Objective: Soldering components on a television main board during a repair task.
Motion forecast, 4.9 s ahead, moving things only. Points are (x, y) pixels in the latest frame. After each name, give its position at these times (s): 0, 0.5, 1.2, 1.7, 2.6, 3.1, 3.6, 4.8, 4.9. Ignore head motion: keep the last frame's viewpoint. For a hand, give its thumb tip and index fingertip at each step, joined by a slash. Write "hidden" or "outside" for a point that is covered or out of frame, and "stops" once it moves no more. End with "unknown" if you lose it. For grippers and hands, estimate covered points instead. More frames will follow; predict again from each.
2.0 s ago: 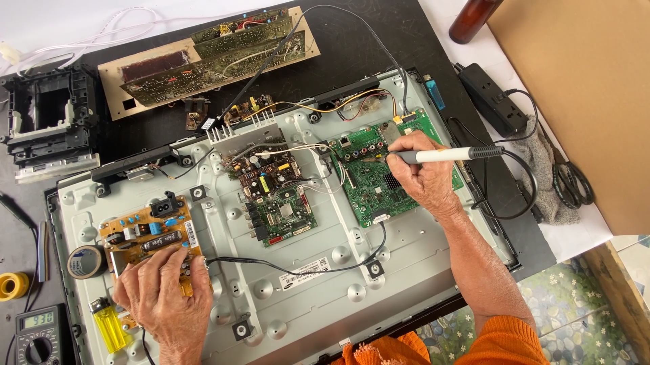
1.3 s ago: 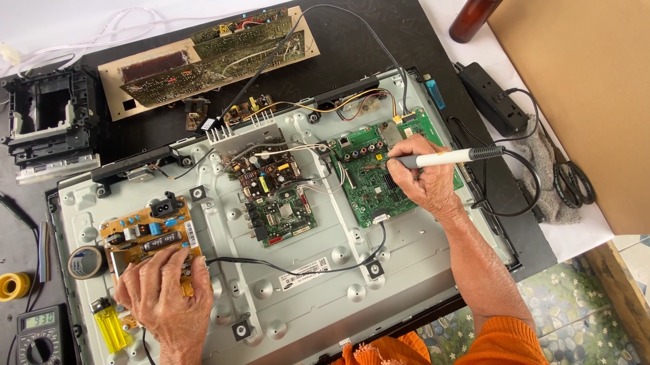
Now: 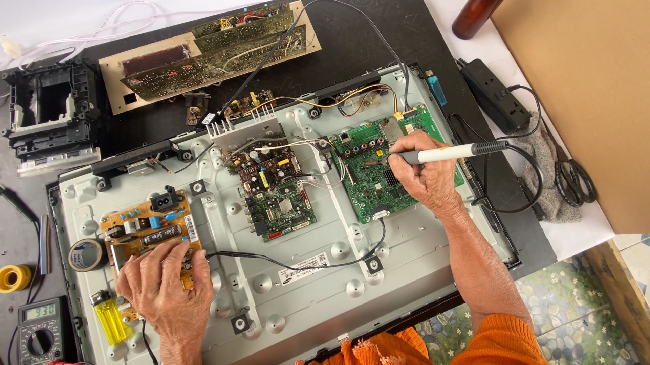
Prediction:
white and grey soldering iron: (434, 155) (434, 153) (449, 150) (444, 151) stops
right hand: (394, 154)/(394, 153) (395, 153)/(395, 152) (413, 151)/(415, 154) (406, 152)/(410, 155) stops

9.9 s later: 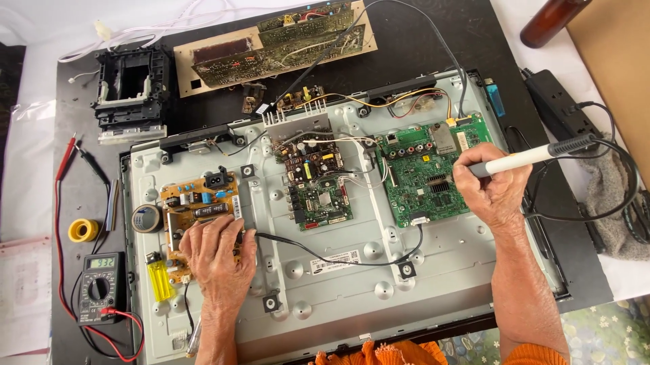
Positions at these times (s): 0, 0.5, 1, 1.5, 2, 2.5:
white and grey soldering iron: (504, 163) (507, 164) (503, 162) (502, 166) (502, 164) (491, 166)

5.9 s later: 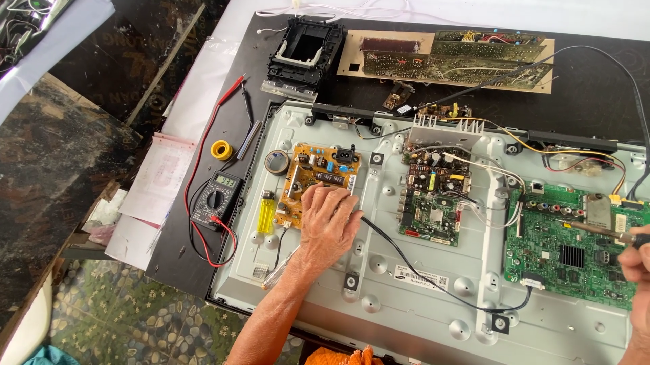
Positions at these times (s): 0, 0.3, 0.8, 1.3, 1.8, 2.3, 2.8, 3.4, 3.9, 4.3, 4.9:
white and grey soldering iron: (642, 241) (648, 242) outside outside outside (534, 224) (515, 229) (509, 237) (503, 237) (560, 231) (597, 223)
left hand: (361, 207)/(356, 201) (360, 208)/(355, 200) (360, 208)/(355, 198) (362, 207)/(357, 198) (367, 208)/(362, 198) (409, 232)/(416, 195) (411, 232)/(415, 191) (415, 229)/(415, 190) (418, 230)/(416, 191) (414, 226)/(418, 188) (414, 225)/(420, 194)
right hand: (643, 248)/(636, 233) (645, 245)/(642, 233) outside unknown

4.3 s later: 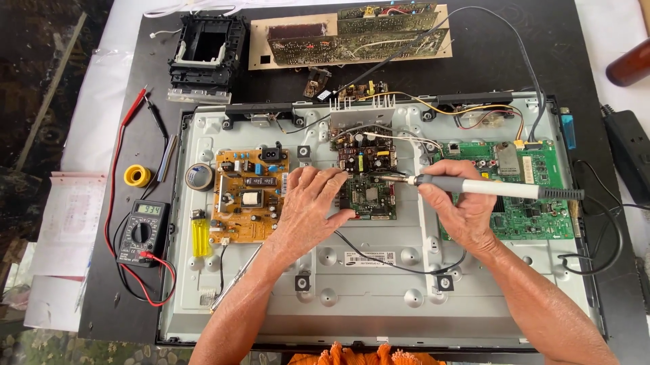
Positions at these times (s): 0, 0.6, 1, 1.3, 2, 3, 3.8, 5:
white and grey soldering iron: (477, 187) (504, 173) (449, 198) (445, 198) (487, 175) (492, 170) (512, 158) (498, 161)
right hand: (421, 181)/(427, 170) (442, 187)/(445, 175) (405, 214)/(406, 202) (403, 215)/(404, 202) (437, 197)/(438, 185) (435, 182)/(435, 166) (449, 164)/(451, 151) (444, 167)/(446, 157)

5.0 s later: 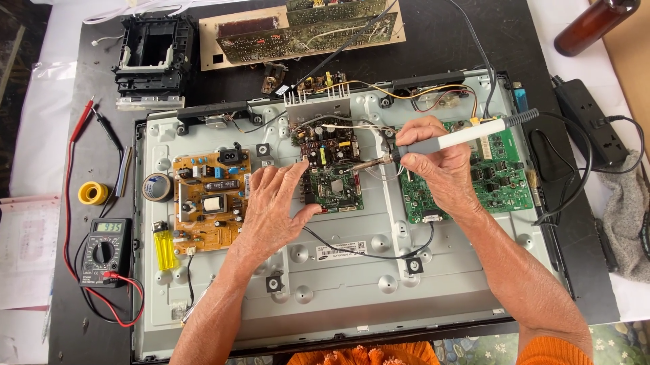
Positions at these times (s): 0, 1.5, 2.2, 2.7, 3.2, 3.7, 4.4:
white and grey soldering iron: (451, 139) (535, 157) (559, 174) (505, 185) (498, 187) stops
left hand: (319, 205)/(307, 163) (394, 233)/(397, 205) (398, 241)/(407, 214) (382, 257)/(408, 224) (389, 248)/(411, 219) (396, 239)/(412, 216) (399, 234)/(411, 215)
right hand: (401, 151)/(402, 140) (477, 164)/(478, 158) (497, 161)/(501, 151) (450, 179)/(457, 175) (443, 184)/(450, 177) stops

